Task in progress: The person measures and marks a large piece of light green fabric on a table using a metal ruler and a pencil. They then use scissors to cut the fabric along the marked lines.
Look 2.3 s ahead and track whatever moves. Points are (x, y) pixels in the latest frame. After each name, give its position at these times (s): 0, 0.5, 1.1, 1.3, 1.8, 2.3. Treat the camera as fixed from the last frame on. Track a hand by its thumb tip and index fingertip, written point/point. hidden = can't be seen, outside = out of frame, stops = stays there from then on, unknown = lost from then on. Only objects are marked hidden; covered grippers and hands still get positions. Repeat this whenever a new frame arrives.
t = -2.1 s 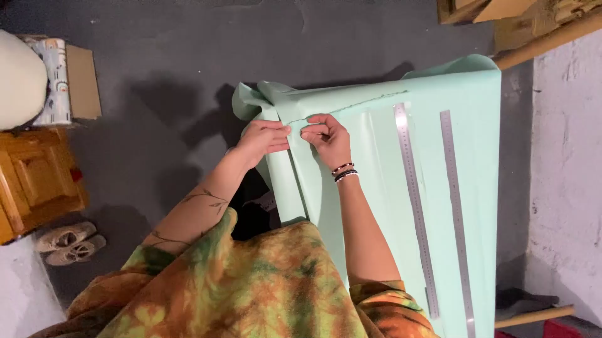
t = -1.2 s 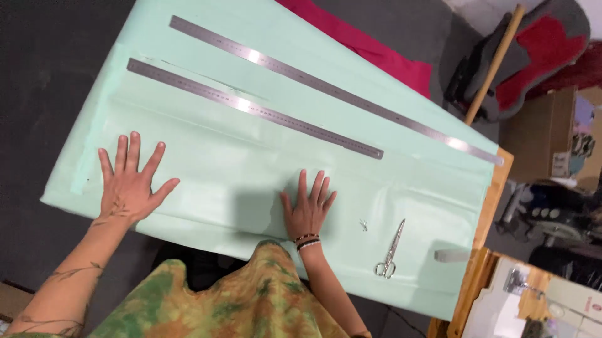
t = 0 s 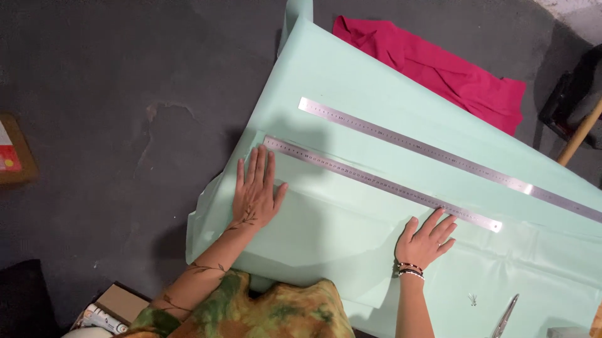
left hand: (287, 182)/(273, 152) (286, 186)/(267, 147) (272, 156)/(274, 132) (271, 157)/(276, 141) (272, 176)/(268, 147) (271, 179)/(269, 153)
right hand: (412, 220)/(440, 210) (437, 237)/(454, 231) (467, 302)/(467, 303) (471, 303)/(472, 304) (474, 304)/(484, 310) (466, 301)/(464, 296)

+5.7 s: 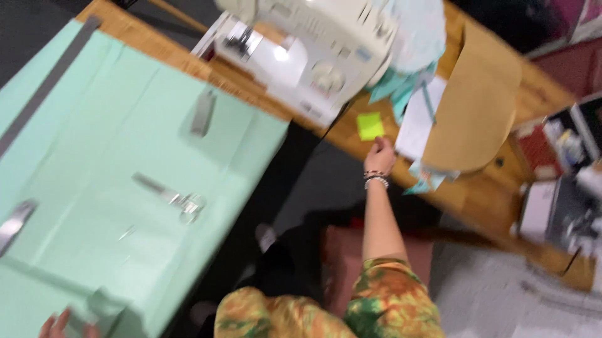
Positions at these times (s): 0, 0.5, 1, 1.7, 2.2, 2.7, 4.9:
green pencil: (428, 101) (427, 102) (304, 144) outside outside outside outside
right hand: (375, 147)/(376, 140) (433, 122)/(436, 113) (236, 133)/(236, 132) outside outside outside outside

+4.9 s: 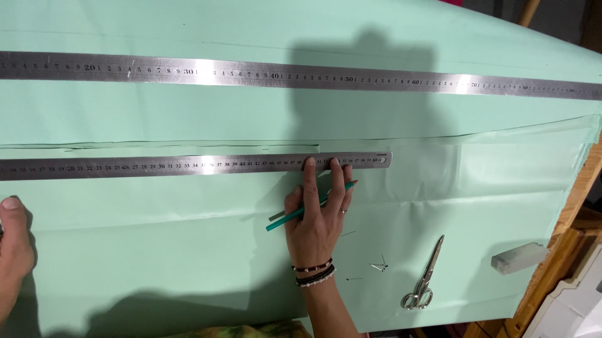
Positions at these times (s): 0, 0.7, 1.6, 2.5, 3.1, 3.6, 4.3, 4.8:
short metal ruler: (174, 166) (175, 164) (151, 171) outside outside outside (138, 169) (177, 230)
green pencil: (311, 206) (313, 205) (313, 208) outside outside outside (313, 181) (350, 246)
right hand: (304, 188)/(309, 162) (311, 190)/(313, 162) (311, 192)/(314, 165) outside outside outside (328, 183)/(311, 156) (332, 241)/(334, 212)

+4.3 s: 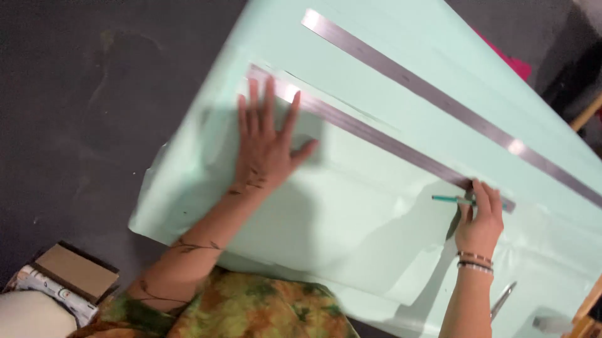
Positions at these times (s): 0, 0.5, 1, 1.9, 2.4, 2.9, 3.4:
short metal ruler: (381, 140) (419, 183) (363, 274) (341, 262) (343, 261) (358, 266) (341, 259)
green pencil: (461, 200) (502, 249) (436, 311) (431, 315) stops
left hand: (320, 139)/(301, 92) (324, 139)/(315, 106) (276, 262)/(260, 239) (279, 242)/(244, 223) (259, 232)/(237, 223) (281, 242)/(277, 233) (259, 233)/(230, 236)
right hand: (470, 205)/(475, 181) (495, 240)/(495, 223) (430, 296)/(428, 283) (425, 300)/(426, 294) (435, 307)/(428, 293) (435, 304)/(428, 292) (428, 299)/(424, 293)

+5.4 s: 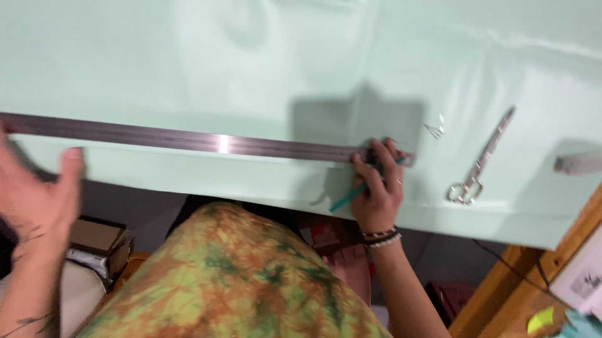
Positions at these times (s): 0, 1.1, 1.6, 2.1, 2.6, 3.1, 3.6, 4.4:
short metal ruler: (193, 140) (64, 136) (42, 126) (47, 129) (49, 127) (59, 135) (182, 130) (258, 130)
green pencil: (367, 185) outside outside outside outside outside (337, 175) (392, 218)
right hand: (365, 168)/(355, 158) outside outside outside outside outside (328, 188)/(322, 169) (346, 217)/(372, 209)

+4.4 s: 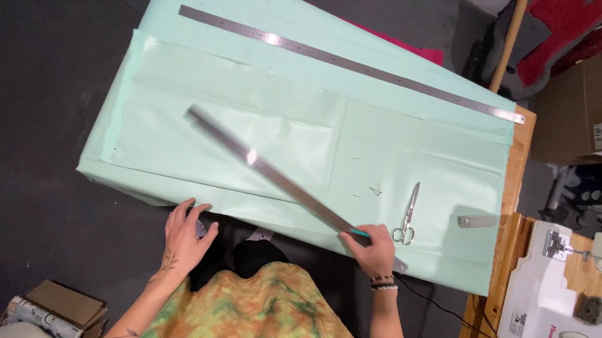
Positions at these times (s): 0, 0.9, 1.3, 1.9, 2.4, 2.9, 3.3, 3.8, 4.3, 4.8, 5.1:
short metal ruler: (293, 189) (410, 149) (404, 170) stops
green pencil: (365, 235) (401, 218) (358, 197) (233, 171) (132, 127) (128, 122) (122, 122) (113, 138) (110, 140) (118, 134) (121, 134)
left hand: (217, 224)/(209, 205) (164, 202)/(163, 197) (161, 216)/(159, 209) (112, 170)/(112, 165) (120, 156)/(116, 146) (119, 153)/(116, 147) (122, 153)/(123, 148) (121, 154)/(123, 154) (123, 157)/(124, 155) (119, 156)/(121, 154) (125, 154)/(127, 152)
right hand: (341, 236)/(354, 230) (387, 222)/(405, 218) (354, 201)/(357, 198) (224, 177)/(228, 173) (125, 148)/(133, 143) (122, 148)/(127, 143) (114, 131)/(121, 130) (118, 146)/(128, 140) (120, 146)/(125, 139) (122, 142)/(131, 137) (126, 148)/(130, 141)

